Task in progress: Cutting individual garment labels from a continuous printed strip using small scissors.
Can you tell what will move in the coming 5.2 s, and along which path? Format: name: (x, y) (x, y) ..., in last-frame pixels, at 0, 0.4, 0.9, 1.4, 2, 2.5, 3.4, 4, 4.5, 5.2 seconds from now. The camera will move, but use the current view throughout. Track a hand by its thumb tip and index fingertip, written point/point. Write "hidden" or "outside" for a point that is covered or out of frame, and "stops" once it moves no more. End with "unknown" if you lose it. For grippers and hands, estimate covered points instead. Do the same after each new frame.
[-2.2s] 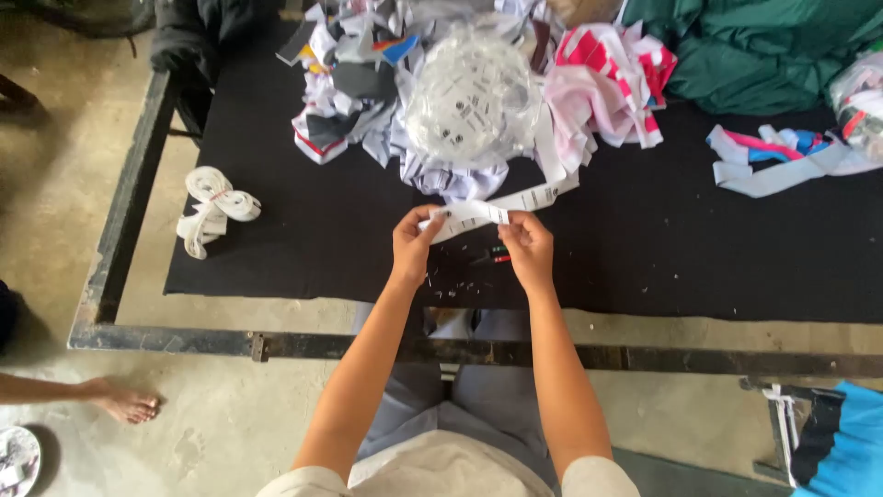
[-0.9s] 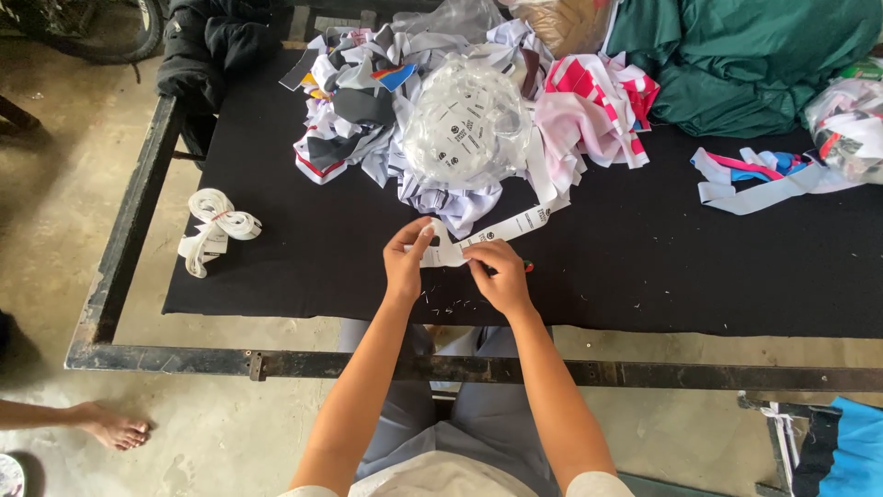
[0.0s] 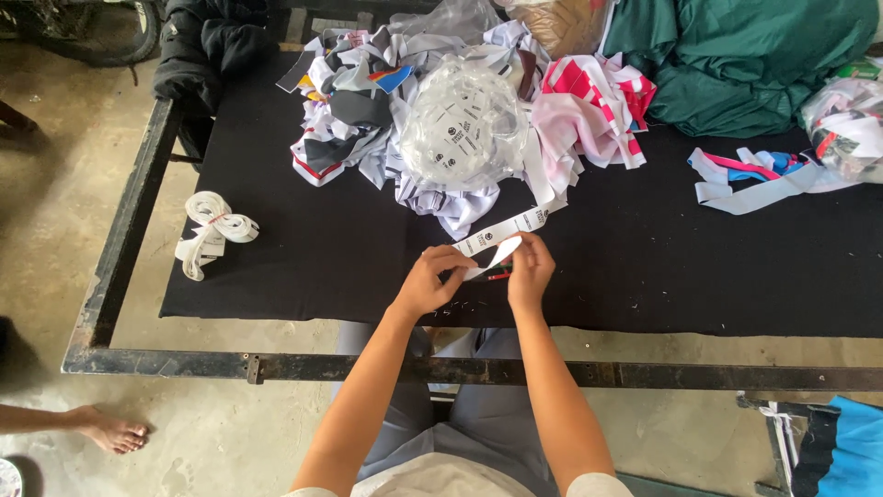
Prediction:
long white printed label strip: (516, 225) (520, 225) (531, 220) (529, 219) (501, 233) (486, 240) (481, 242) stops
white printed label piece: (498, 255) (490, 254) (485, 241) (484, 238) (470, 126) (461, 138) (455, 145) (446, 150) (463, 132) (465, 127)
left hand: (466, 271)/(477, 268) (477, 272)/(471, 273) (454, 246)/(452, 261) (452, 245)/(450, 247) (447, 235)/(446, 241) (446, 235)/(446, 241) (447, 236)/(448, 242) stops
right hand: (512, 242)/(507, 241) (522, 236)/(515, 242) (525, 234)/(516, 241) (525, 231)/(515, 235) (499, 91)/(500, 101) (483, 114)/(479, 121) (474, 113)/(481, 100) (449, 118)/(446, 116) (466, 126)/(470, 102) (440, 127)/(447, 108)

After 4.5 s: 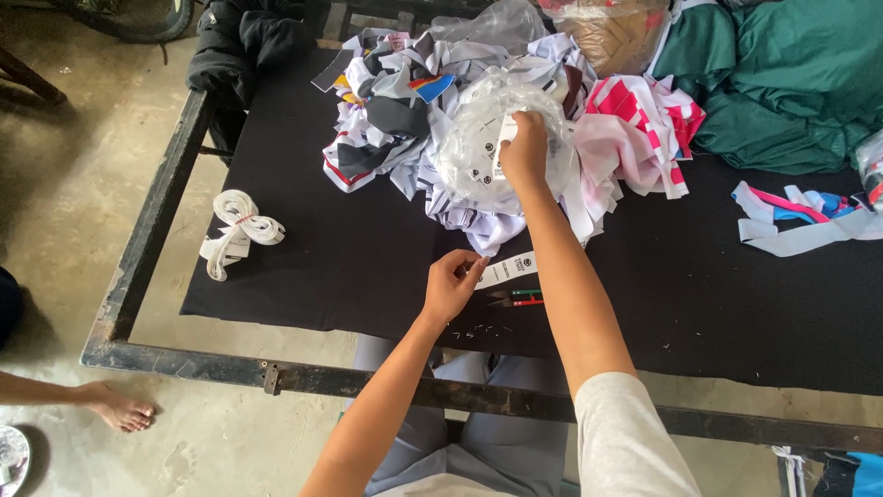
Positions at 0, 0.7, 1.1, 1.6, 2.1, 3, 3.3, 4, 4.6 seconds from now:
long white printed label strip: (515, 266) (511, 268) (563, 257) (558, 262) (560, 260) (557, 252) (561, 260) (576, 268) (523, 277)
left hand: (484, 259)/(484, 264) (486, 260)/(486, 266) (488, 262)/(487, 267) (479, 273)/(478, 256) (495, 289)/(498, 272) (491, 279)/(495, 291) (500, 276)/(495, 263) (498, 277)/(498, 270) (456, 253)/(454, 245)
right hand: (506, 142)/(513, 117) (480, 142)/(489, 122) (507, 189)/(509, 173) (478, 287)/(480, 271) (480, 292)/(484, 287) (481, 298)/(483, 296) (507, 282)/(502, 285) (511, 278)/(512, 273) (532, 267)/(535, 259)

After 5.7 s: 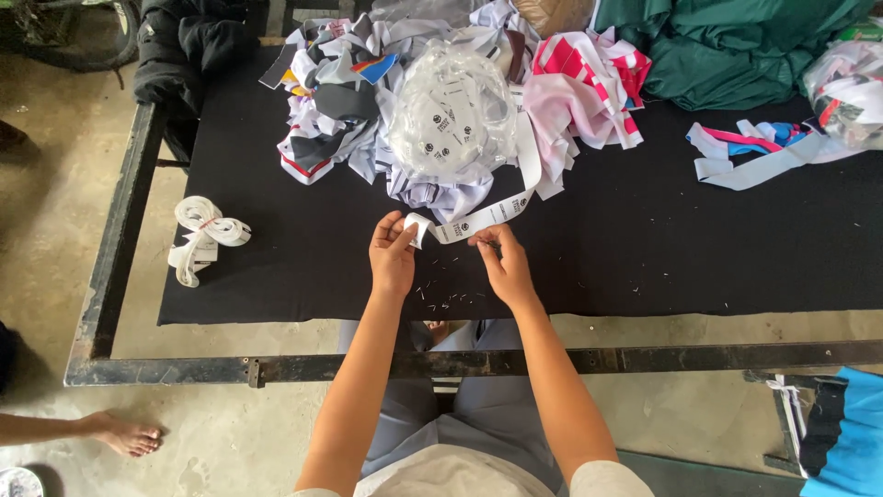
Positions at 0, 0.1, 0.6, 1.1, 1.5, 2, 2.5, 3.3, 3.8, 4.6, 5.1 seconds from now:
small red and green scissors: (490, 244) (480, 242) (524, 244) (533, 243) (531, 243) (502, 246) (497, 233) (496, 236) (481, 239) (484, 240) (476, 245)
left hand: (413, 227)/(397, 214) (418, 227)/(401, 214) (454, 246)/(441, 224) (474, 263)/(466, 236) (473, 267)/(471, 237) (430, 233)/(410, 205) (437, 241)/(421, 203) (439, 237)/(427, 211) (436, 237)/(433, 218) (447, 245)/(440, 218) (464, 264)/(460, 230)
right hand: (479, 242)/(479, 241) (470, 249)/(476, 240) (487, 242)/(494, 197) (507, 235)/(505, 204) (511, 236)/(490, 212) (481, 245)/(486, 234) (491, 243)/(490, 231) (499, 230)/(490, 225) (489, 231)/(486, 246) (495, 229)/(489, 245) (482, 236)/(483, 251)

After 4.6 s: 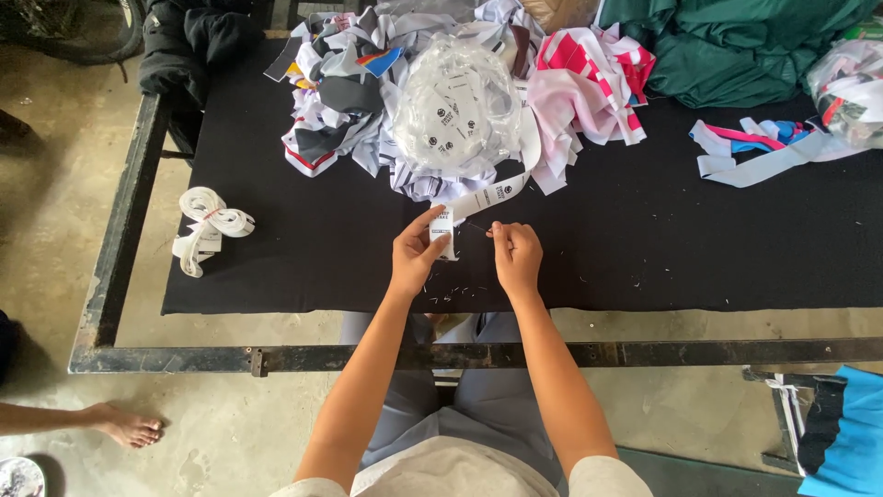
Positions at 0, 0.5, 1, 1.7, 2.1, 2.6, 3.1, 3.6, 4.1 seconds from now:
left hand: (449, 237)/(442, 210) (465, 257)/(462, 222) stops
right hand: (496, 222)/(491, 238) (484, 229)/(484, 244) stops

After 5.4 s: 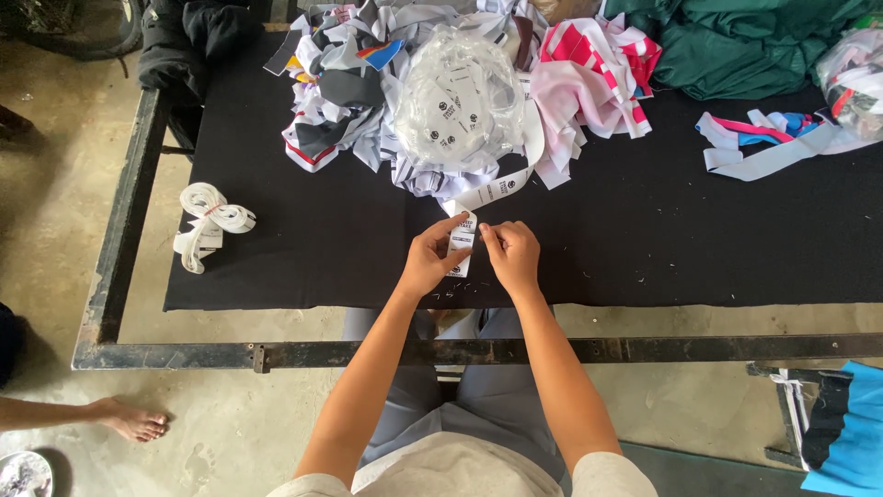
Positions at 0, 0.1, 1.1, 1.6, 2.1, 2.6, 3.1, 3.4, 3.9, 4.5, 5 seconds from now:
long white printed label strip: (481, 195) (482, 195) (482, 195) (483, 196) (484, 195) (489, 193) (492, 191) (493, 191) (497, 186) (483, 191) (470, 197)
short white printed label: hidden hidden hidden hidden hidden (457, 245) (465, 251) (458, 242) (466, 227) (489, 134) (450, 111)
small red and green scissors: hidden hidden hidden hidden hidden (511, 219) (496, 243) (497, 243) (510, 239) (534, 144) (507, 96)
left hand: (464, 253)/(462, 219) (464, 253)/(462, 219) (467, 254)/(466, 219) (469, 255)/(468, 218) (470, 256)/(469, 220) (463, 245)/(451, 206) (474, 252)/(462, 214) (466, 246)/(454, 212) (448, 229)/(428, 201) (441, 221)/(427, 201) (445, 227)/(432, 208)
right hand: (481, 225)/(484, 242) (482, 225)/(485, 242) (479, 226)/(485, 243) (477, 226)/(483, 242) (474, 226)/(482, 241) (525, 213)/(514, 229) (472, 240)/(475, 232) (473, 239)/(477, 234) (488, 228)/(489, 227) (512, 143)/(513, 138) (468, 101)/(468, 104)

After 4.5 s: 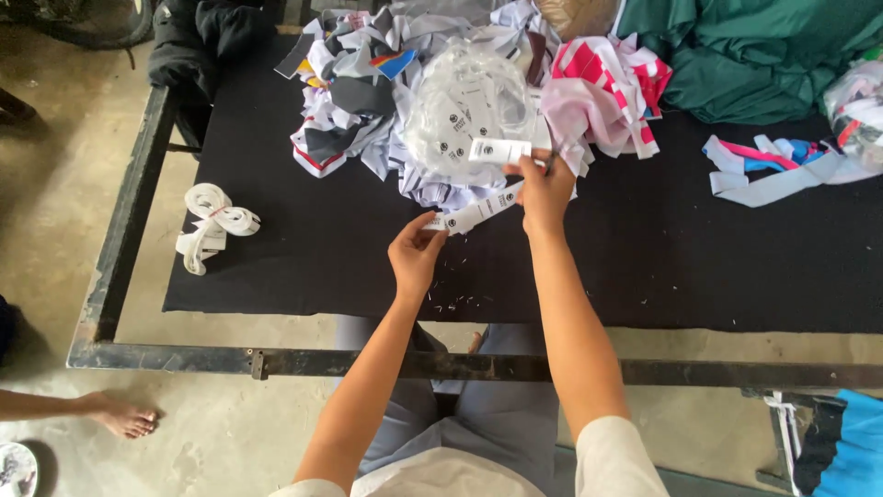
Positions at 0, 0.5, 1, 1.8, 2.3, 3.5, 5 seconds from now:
long white printed label strip: (490, 206) (477, 211) (482, 211) (499, 205) (503, 225) (521, 223) (524, 227)
short white printed label: (499, 150) (460, 124) stops
small red and green scissors: (544, 163) (517, 113) (542, 169) (513, 264) (570, 268) (504, 285) (523, 261)
left hand: (446, 234)/(433, 214) (450, 240)/(438, 220) (447, 238)/(440, 220) (457, 254)/(454, 222) (404, 240)/(399, 212) (447, 242)/(442, 219) (465, 252)/(459, 224)
right hand: (522, 161)/(522, 156) (479, 115)/(478, 118) (509, 166)/(497, 167) (484, 264)/(470, 235) (563, 247)/(558, 218) (493, 269)/(477, 231) (512, 241)/(497, 218)

